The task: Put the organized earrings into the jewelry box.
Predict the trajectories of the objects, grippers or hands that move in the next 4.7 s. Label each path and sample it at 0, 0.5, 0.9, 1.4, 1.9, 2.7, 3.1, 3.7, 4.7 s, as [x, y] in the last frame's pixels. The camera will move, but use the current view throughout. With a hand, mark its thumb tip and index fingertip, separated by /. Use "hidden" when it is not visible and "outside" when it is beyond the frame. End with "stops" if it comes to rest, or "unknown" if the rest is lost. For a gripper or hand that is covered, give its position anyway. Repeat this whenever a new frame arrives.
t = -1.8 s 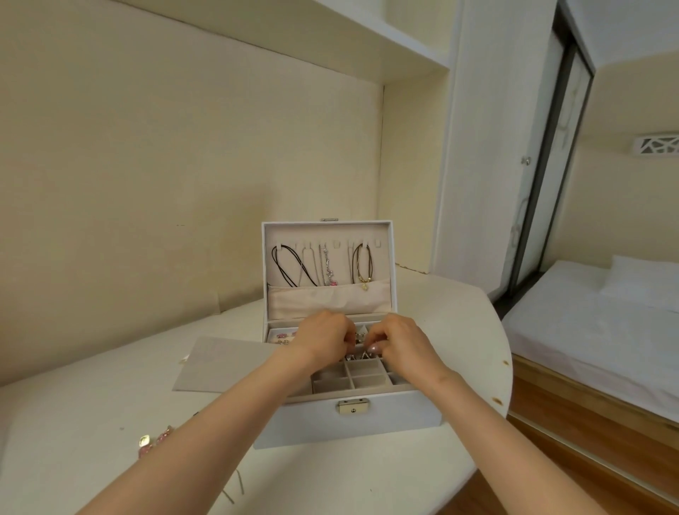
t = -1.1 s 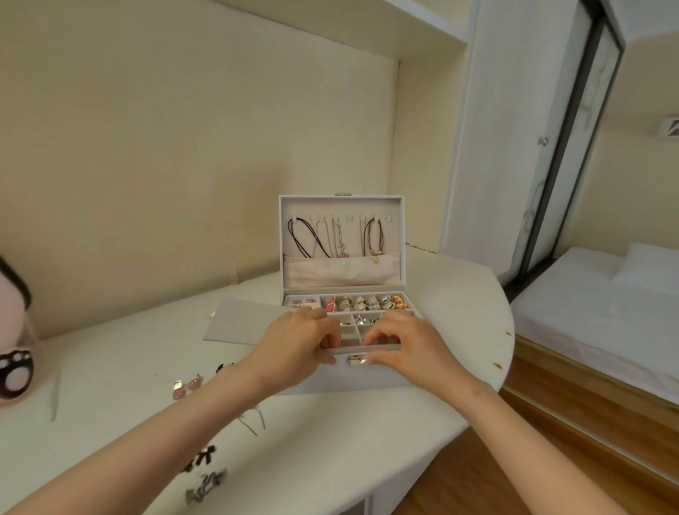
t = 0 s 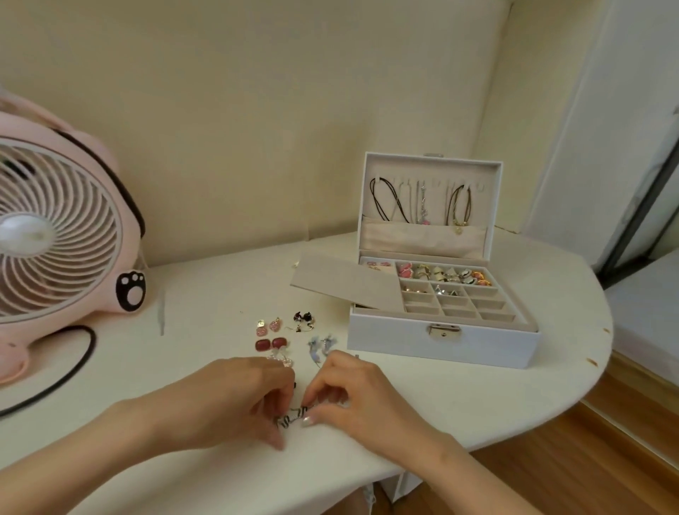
dark silver earring: [284, 419] [323, 413] [432, 315] [478, 285] [477, 293] stops
dark silver earring: [301, 412] [344, 403] [458, 320] [493, 290] [490, 291] stops
left hand: [293, 446]/[286, 411] [337, 398]/[332, 394] [425, 314]/[426, 307] [487, 278]/[480, 269] [479, 287]/[475, 283] [459, 266]/[477, 266] [450, 267]/[472, 265] [311, 344]/[314, 346] [276, 376]/[282, 373]
right hand: [298, 417]/[301, 403] [350, 396]/[348, 394] [460, 317]/[458, 307] [487, 285]/[491, 278] [488, 283]/[491, 280] [509, 271]/[488, 275] [490, 282]/[468, 285] [349, 354]/[332, 355] [279, 381]/[281, 374]

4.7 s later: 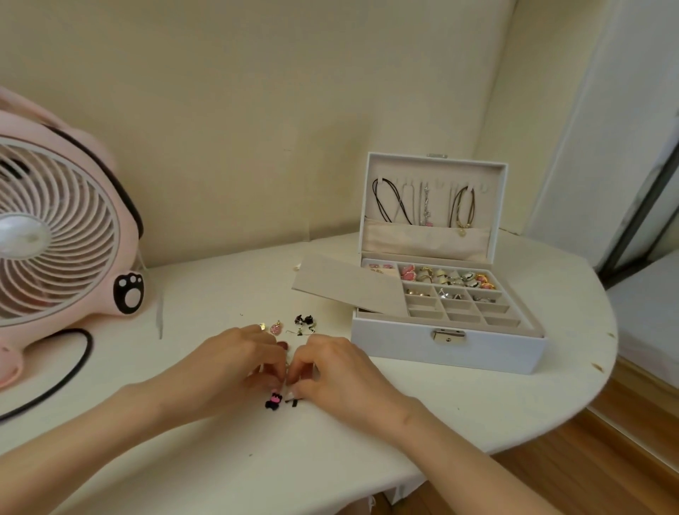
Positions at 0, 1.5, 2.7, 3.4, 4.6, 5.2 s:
black and pink bear earring: [274, 400] [415, 303] stops
black bow earring: [294, 400] [442, 303] [438, 298] [427, 303] [425, 305] [432, 306]
left hand: [277, 381]/[284, 378] [410, 292]/[412, 291] [416, 283]/[419, 287] [407, 267]/[409, 270] [393, 273]/[395, 275] [313, 358]/[305, 356]
right hand: [281, 386]/[282, 379] [438, 287]/[437, 288] [438, 280]/[435, 281] [424, 292]/[419, 294] [428, 299]/[423, 301] [355, 340]/[351, 345]

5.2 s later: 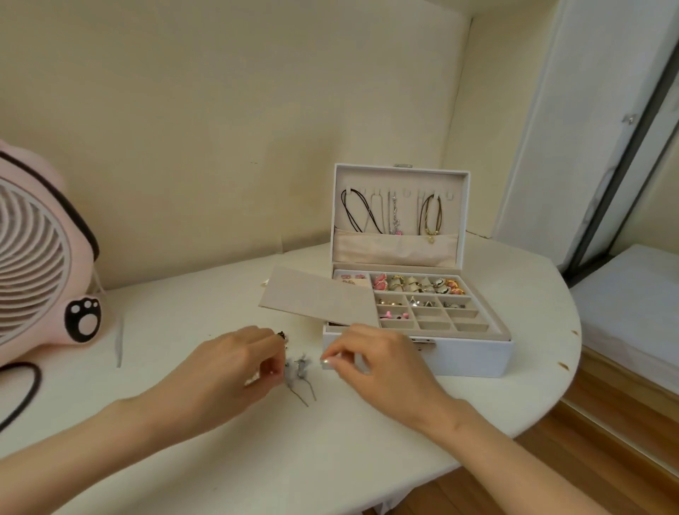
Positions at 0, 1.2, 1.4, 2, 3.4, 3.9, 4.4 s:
pearl heart earring: hidden [235, 411] [234, 412] [283, 398] [422, 315] stops
pearl heart earring: hidden [259, 410] [259, 407] [310, 379] [434, 316] stops
left hand: [281, 377]/[272, 377] [240, 388]/[239, 390] [233, 388]/[234, 394] [284, 381]/[286, 385] [414, 298]/[426, 301] [418, 295]/[429, 295] [420, 290]/[427, 281]
right hand: [323, 356]/[320, 362] [239, 396]/[239, 389] [248, 395]/[249, 394] [304, 371]/[313, 372] [429, 315]/[433, 312] [439, 308]/[435, 312] [447, 304]/[430, 308]

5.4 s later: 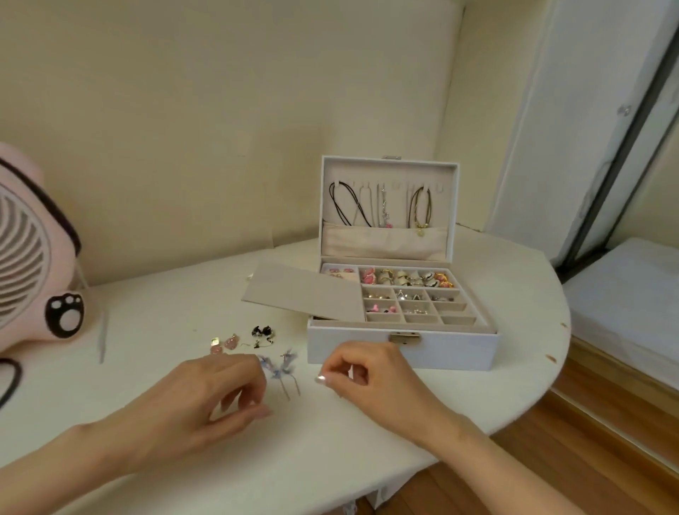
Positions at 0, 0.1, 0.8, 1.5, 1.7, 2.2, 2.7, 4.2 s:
dark red square earring: hidden hidden [222, 375] [429, 308] [445, 301] [444, 306] stops
dark red square earring: hidden hidden [245, 369] [451, 304] [455, 308] stops
pink heart earring: [231, 342] [231, 342] [231, 342] [231, 342] [231, 342] [231, 342] [231, 342] [217, 347]
left hand: [271, 407]/[252, 407] [248, 393]/[233, 392] [230, 384]/[223, 380] [431, 303]/[427, 305] [439, 290]/[441, 291] [440, 288]/[440, 286] [406, 312]/[404, 312] [215, 348]/[210, 348]
right hand: [317, 375]/[321, 383] [298, 386]/[294, 389] [241, 363]/[232, 359] [450, 305]/[449, 299] [455, 311]/[450, 305] [466, 303]/[450, 302] [449, 296]/[445, 296] [226, 344]/[222, 346]

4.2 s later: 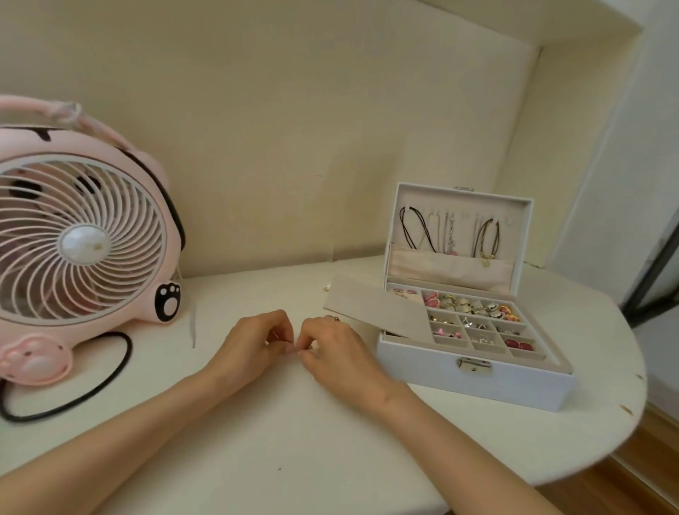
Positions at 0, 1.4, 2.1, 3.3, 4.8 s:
pink and gold earring: [284, 346] [451, 341] [449, 341] hidden [462, 346]
pink heart earring: [296, 348] [469, 333] [471, 331] hidden [452, 317]
left hand: [291, 348]/[290, 348] [449, 338]/[454, 340] [454, 335]/[457, 334] [446, 307]/[441, 306] [451, 309]/[444, 312]
right hand: [304, 346]/[300, 347] [468, 335]/[470, 331] [468, 335]/[471, 330] [442, 333]/[427, 333] [452, 321]/[457, 312]

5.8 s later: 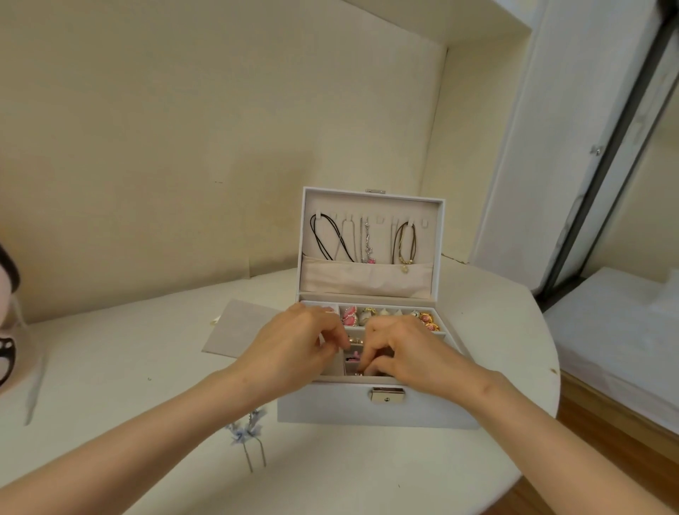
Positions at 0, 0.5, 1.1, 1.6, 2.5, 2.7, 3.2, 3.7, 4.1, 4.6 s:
blue flower dangle earring: [238, 432] [238, 432] [238, 432] [238, 432] [238, 432] [231, 443] [325, 396] [404, 348] [406, 372] [402, 374]
blue flower dangle earring: [255, 425] [255, 425] [255, 425] [255, 425] [255, 425] [254, 430] [361, 365] [436, 343] [437, 346] [415, 358]
left hand: [336, 335]/[352, 346] [339, 347]/[366, 357] [335, 360]/[360, 378] [320, 346]/[353, 358] [222, 428]/[236, 408] [229, 435]/[224, 430] [323, 377]/[311, 381] [398, 332]/[389, 340] [412, 357]/[402, 363] [374, 327]/[390, 330]
right hand: [363, 367]/[354, 369] [384, 353]/[367, 357] [405, 352]/[362, 364] [404, 350]/[362, 354] [268, 416]/[236, 385] [256, 420]/[248, 410] [366, 358]/[373, 366] [440, 338]/[442, 341] [438, 341]/[442, 344] [414, 353]/[421, 358]

